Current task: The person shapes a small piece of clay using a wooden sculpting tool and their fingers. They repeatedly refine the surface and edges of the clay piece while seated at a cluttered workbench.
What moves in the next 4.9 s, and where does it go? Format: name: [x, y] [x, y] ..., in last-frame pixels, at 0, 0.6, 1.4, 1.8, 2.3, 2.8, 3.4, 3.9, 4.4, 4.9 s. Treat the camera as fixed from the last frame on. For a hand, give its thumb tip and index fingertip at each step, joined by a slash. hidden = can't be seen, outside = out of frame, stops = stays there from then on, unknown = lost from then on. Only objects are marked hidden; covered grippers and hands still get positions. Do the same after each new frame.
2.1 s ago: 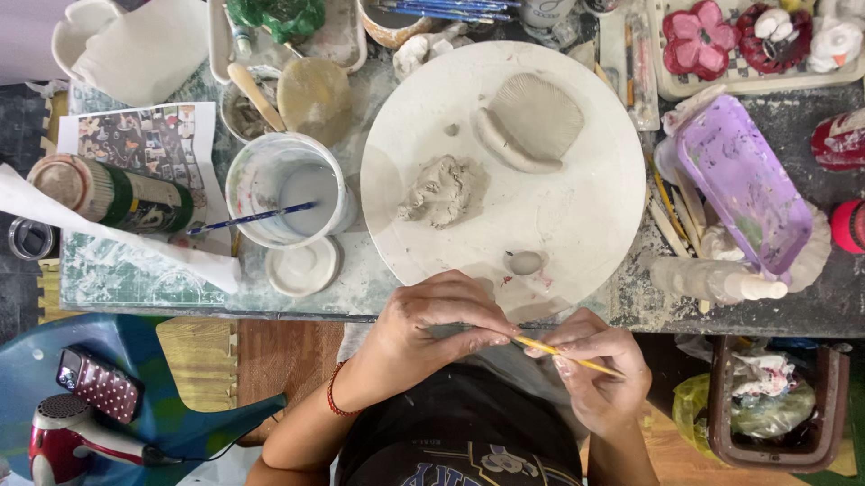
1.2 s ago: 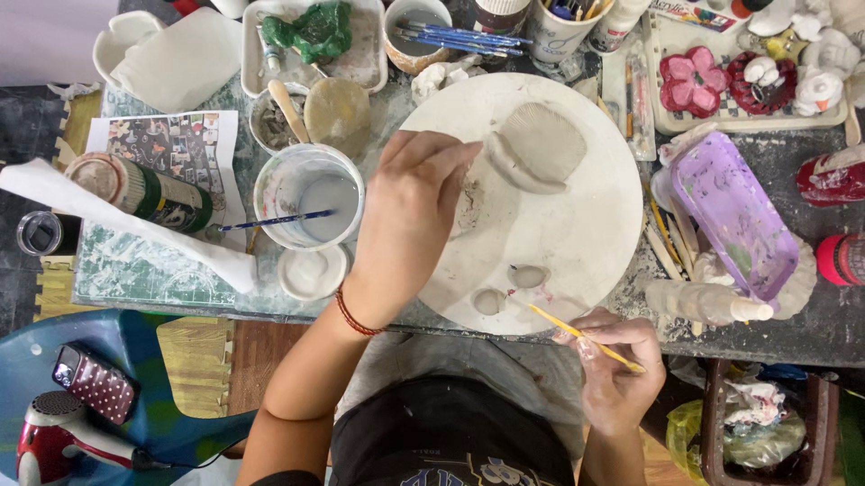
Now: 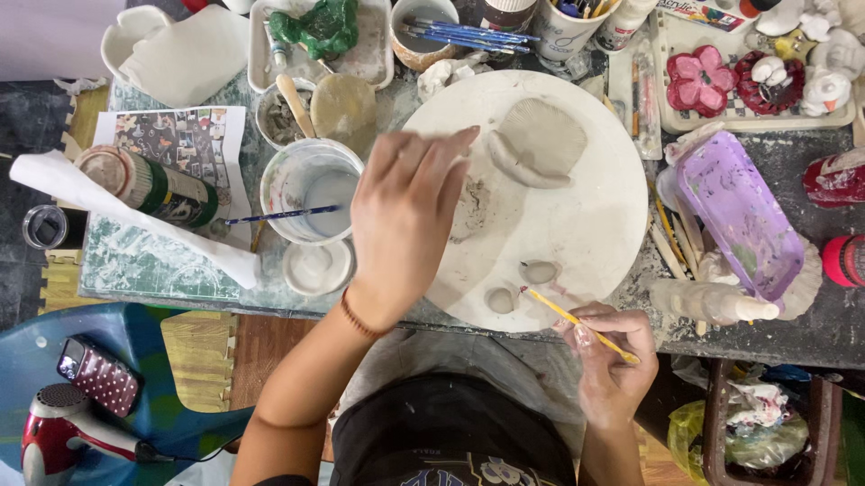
yellow sculpting tool: [580, 325] [586, 320] [585, 323] [586, 322] [581, 337] [603, 365] [609, 370] [609, 413] [593, 401] [598, 400]
small rounded clay piece: [500, 300] [500, 300] [500, 300] [501, 296] [531, 339] [545, 347] [547, 355] [550, 360] [550, 366] [545, 368]
left hand: [460, 171]/[465, 138] [465, 155]/[458, 157] [478, 217]/[470, 186] [498, 320]/[508, 285] [537, 360]/[510, 320] [535, 383]/[540, 329] [534, 366]/[545, 342] [535, 369]/[545, 344] [536, 377]/[532, 354] [521, 374]/[525, 362]
right hand: [583, 329]/[591, 322] [586, 321]/[595, 318] [587, 322]/[596, 319] [586, 324]/[599, 321] [539, 361]/[552, 331] [553, 364]/[566, 340] [567, 354]/[568, 345] [550, 378]/[572, 376] [549, 381]/[573, 347] [536, 379]/[554, 351]

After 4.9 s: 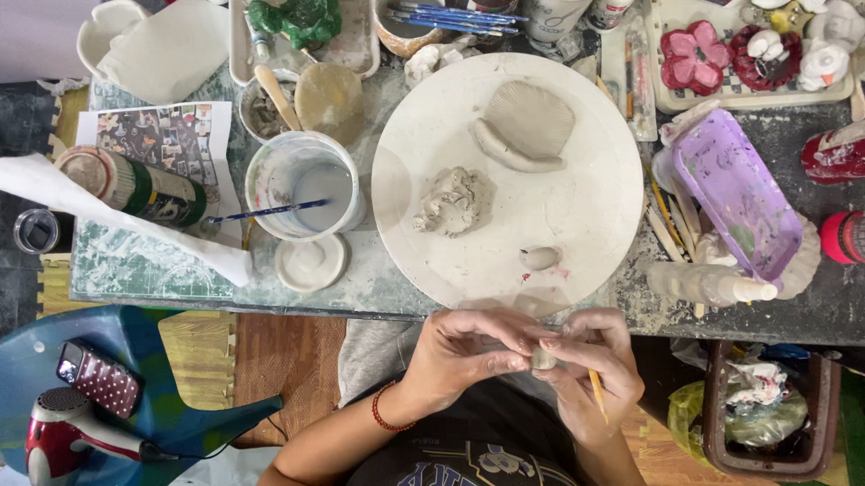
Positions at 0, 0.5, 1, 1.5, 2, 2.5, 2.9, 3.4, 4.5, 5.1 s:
yellow sculpting tool: [596, 387] [595, 381] [610, 358] [619, 355] [621, 366] [620, 373] [617, 372] [618, 369] [622, 353] [637, 389]
left hand: [517, 365]/[521, 353] [463, 246]/[461, 232] [453, 214]/[429, 168] [527, 384]/[536, 333] [527, 391]/[528, 361] [522, 399]/[525, 372] [520, 401]/[525, 375] [521, 394]/[528, 362] [487, 269]/[454, 252] [530, 375]/[554, 335]
right hand: [533, 368]/[551, 340] [534, 356]/[551, 334] [556, 361]/[560, 333] [564, 375]/[557, 345] [557, 379]/[555, 351] [554, 389]/[550, 360] [555, 392]/[546, 363] [547, 391]/[549, 362] [551, 371]/[560, 339] [564, 383]/[580, 355]

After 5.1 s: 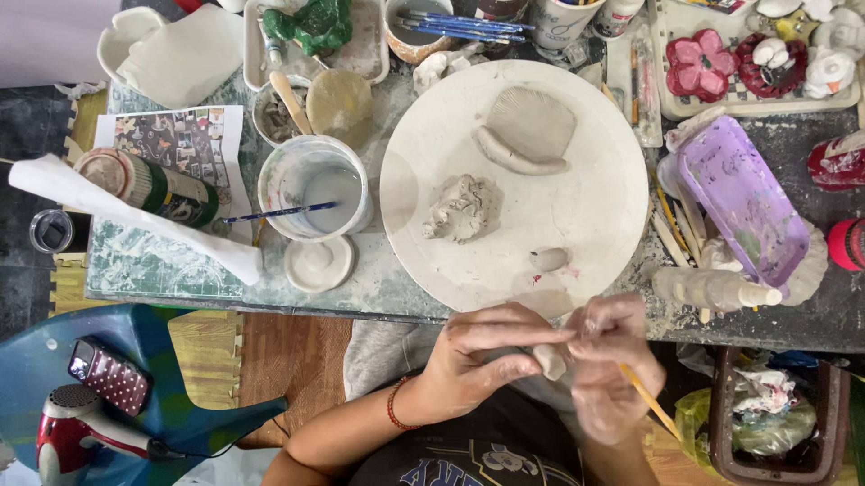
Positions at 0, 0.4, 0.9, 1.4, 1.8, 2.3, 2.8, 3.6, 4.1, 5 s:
yellow sculpting tool: [641, 389] [634, 394] [624, 379] [595, 334] [514, 243] [602, 302] [582, 344] [589, 362] [586, 366] [590, 387]
small rounded clay piece: [549, 360] [542, 363] [536, 365] [522, 363] [513, 326] [505, 316] [516, 322] [519, 341] [516, 347] [510, 358]
left hand: [534, 373]/[558, 335] [537, 362]/[561, 336] [528, 365]/[551, 342] [509, 372]/[533, 347] [497, 344]/[511, 310] [494, 328]/[489, 300] [518, 354]/[500, 315] [521, 364]/[494, 347] [519, 372]/[500, 373] [498, 385]/[508, 343]
right hand: [568, 383]/[583, 354] [551, 375]/[566, 347] [550, 372]/[555, 349] [529, 337]/[532, 318] [497, 231]/[497, 208] [556, 266]/[549, 257] [523, 331]/[515, 300] [530, 360]/[521, 339] [528, 366]/[520, 343] [526, 385]/[551, 321]

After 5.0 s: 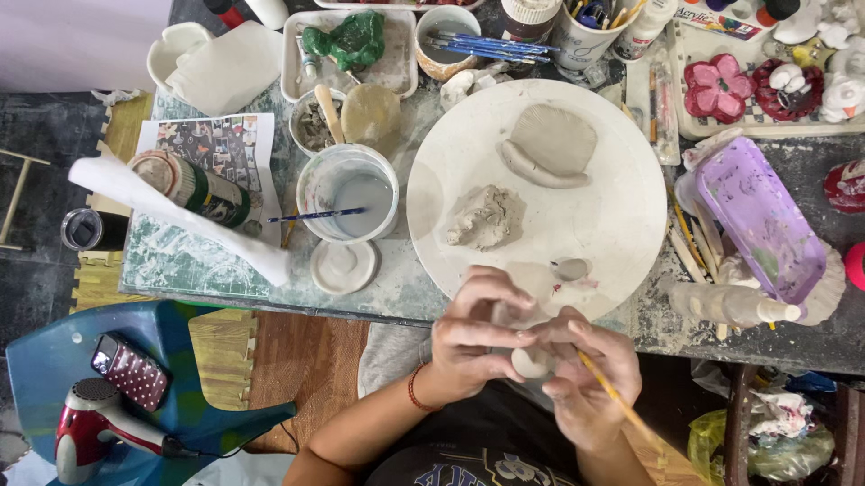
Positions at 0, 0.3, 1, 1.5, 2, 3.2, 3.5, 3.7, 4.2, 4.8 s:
yellow sculpting tool: [611, 392] [620, 417] [638, 439] [668, 414] [497, 259] [609, 411] [611, 438] [615, 438] [617, 434] [612, 458]
small rounded clay piece: [531, 360] [542, 362] [558, 387] [544, 375] [494, 316] [531, 363] [536, 369] [540, 377] [544, 386] [547, 382]
rough lump of clay: [484, 217] [484, 217] [484, 217] [484, 217] [476, 219] [499, 238] stops
left hand: [519, 386]/[530, 346] [508, 381]/[545, 343] [542, 388]/[565, 373] [529, 385]/[542, 357] [486, 326]/[493, 301] [514, 369]/[532, 348] [520, 372]/[539, 353] [523, 380]/[539, 358] [526, 390]/[542, 369] [530, 385]/[545, 365]
right hand: [547, 388]/[572, 325] [543, 386]/[557, 363] [552, 417]/[572, 424] [573, 357]/[594, 348] [470, 251]/[463, 215] [524, 398]/[541, 387] [535, 406]/[543, 400] [530, 415]/[550, 408] [528, 410]/[557, 402] [545, 425]/[563, 412]

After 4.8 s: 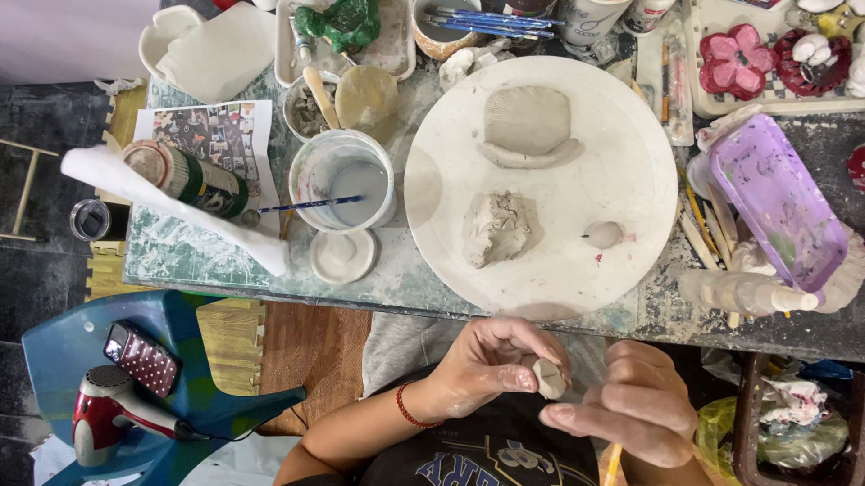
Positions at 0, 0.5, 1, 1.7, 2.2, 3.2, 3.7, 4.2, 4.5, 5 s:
yellow sculpting tool: [615, 456] [628, 430] [618, 411] [558, 277] [551, 289] [602, 406] [610, 416] [619, 427] [612, 431] [619, 436]
small rounded clay piece: [549, 378] [543, 365] [528, 353] [461, 292] [475, 290] [518, 344] [528, 353] [533, 370] [532, 375] [538, 377]
left hand: [531, 382]/[546, 360] [530, 381]/[533, 348] [517, 366]/[518, 335] [451, 305]/[455, 285] [468, 306]/[470, 270] [503, 354]/[518, 326] [513, 361]/[536, 338] [511, 368]/[546, 357] [513, 376]/[550, 362] [518, 371]/[556, 346]
right hand: [546, 422]/[565, 409] [555, 393]/[573, 377] [541, 376]/[557, 339] [538, 243]/[527, 218] [516, 254]/[515, 232] [525, 376]/[538, 374] [522, 389]/[545, 387] [528, 409]/[552, 408] [522, 410]/[546, 405] [531, 409]/[570, 377]

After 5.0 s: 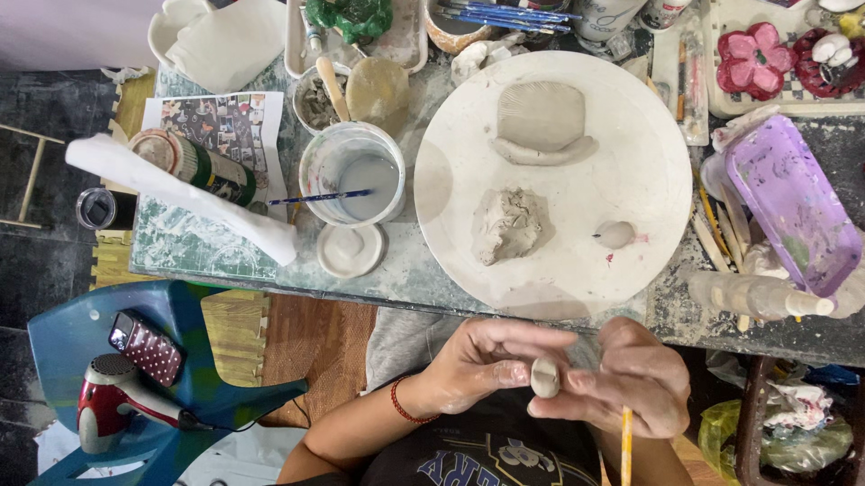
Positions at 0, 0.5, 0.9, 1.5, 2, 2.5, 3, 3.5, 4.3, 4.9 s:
yellow sculpting tool: [627, 439] [611, 443] [618, 441] [638, 435] [548, 286] [527, 308] [613, 380] [606, 420] [637, 442] [542, 308]
small rounded clay piece: [545, 377] [542, 377] [545, 379] [533, 360] [471, 285] [467, 274] [494, 315] [529, 361] [533, 368] [493, 308]
left hand: [525, 371]/[564, 346] [521, 386]/[562, 354] [523, 392]/[562, 369] [512, 370]/[550, 339] [462, 300]/[479, 263] [461, 288]/[472, 251] [483, 335]/[499, 288] [511, 377]/[537, 339] [509, 370]/[551, 350] [467, 316]/[497, 285]
right hand: [537, 409]/[578, 378] [525, 394]/[564, 365] [529, 406]/[554, 405] [583, 386]/[598, 371] [539, 254]/[531, 233] [514, 280]/[519, 240] [535, 330]/[553, 307] [517, 385]/[538, 362] [572, 406]/[587, 394] [508, 278]/[519, 232]

